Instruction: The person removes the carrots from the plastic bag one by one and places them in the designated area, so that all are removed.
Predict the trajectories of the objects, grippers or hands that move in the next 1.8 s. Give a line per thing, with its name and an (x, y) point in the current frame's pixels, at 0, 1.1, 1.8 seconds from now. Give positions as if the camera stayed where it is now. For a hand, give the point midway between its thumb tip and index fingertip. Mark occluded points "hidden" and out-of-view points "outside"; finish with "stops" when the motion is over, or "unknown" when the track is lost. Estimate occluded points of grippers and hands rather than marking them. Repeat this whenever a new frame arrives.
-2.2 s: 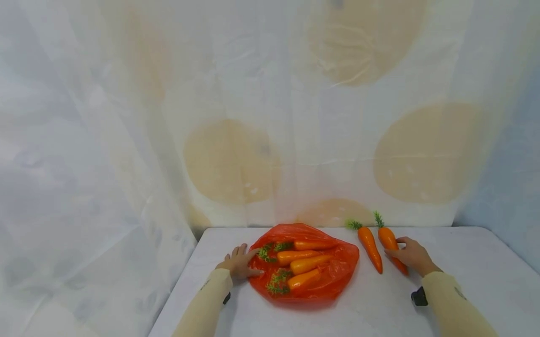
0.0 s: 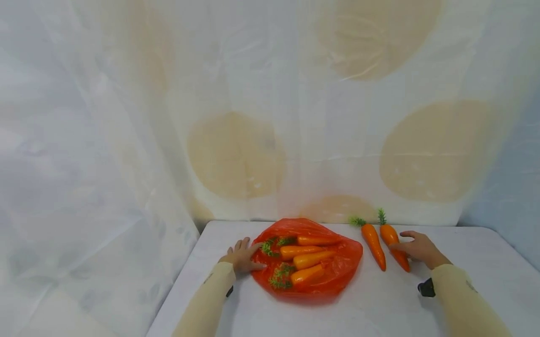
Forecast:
right hand: (397, 241) (401, 229) (374, 226)

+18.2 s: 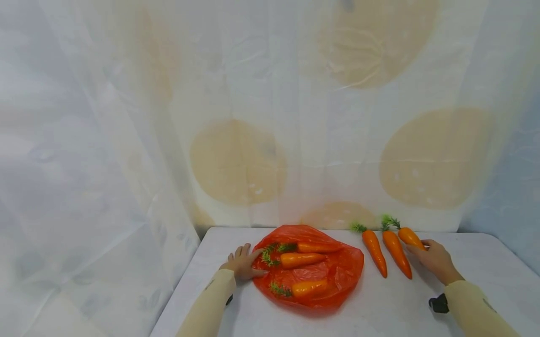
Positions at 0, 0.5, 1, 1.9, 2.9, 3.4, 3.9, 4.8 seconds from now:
yellow-orange carrot with green top: (413, 242) (418, 246) (419, 249) (420, 254) (422, 253) (420, 251) (421, 255) (421, 255)
right hand: (417, 246) (420, 250) (420, 255) (422, 256) (423, 258) (423, 256) (423, 252) (429, 237)

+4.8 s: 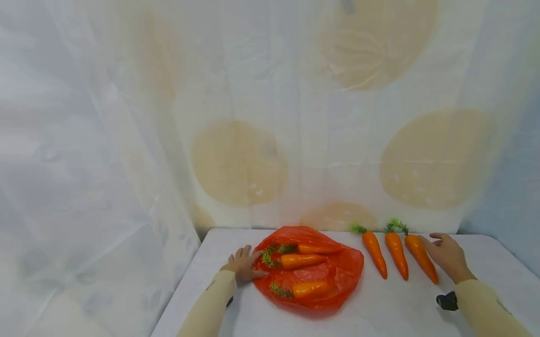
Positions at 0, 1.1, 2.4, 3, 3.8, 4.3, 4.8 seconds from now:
right hand: (429, 238) (394, 230) (354, 234) (338, 239) (322, 256) (316, 268) (310, 277)

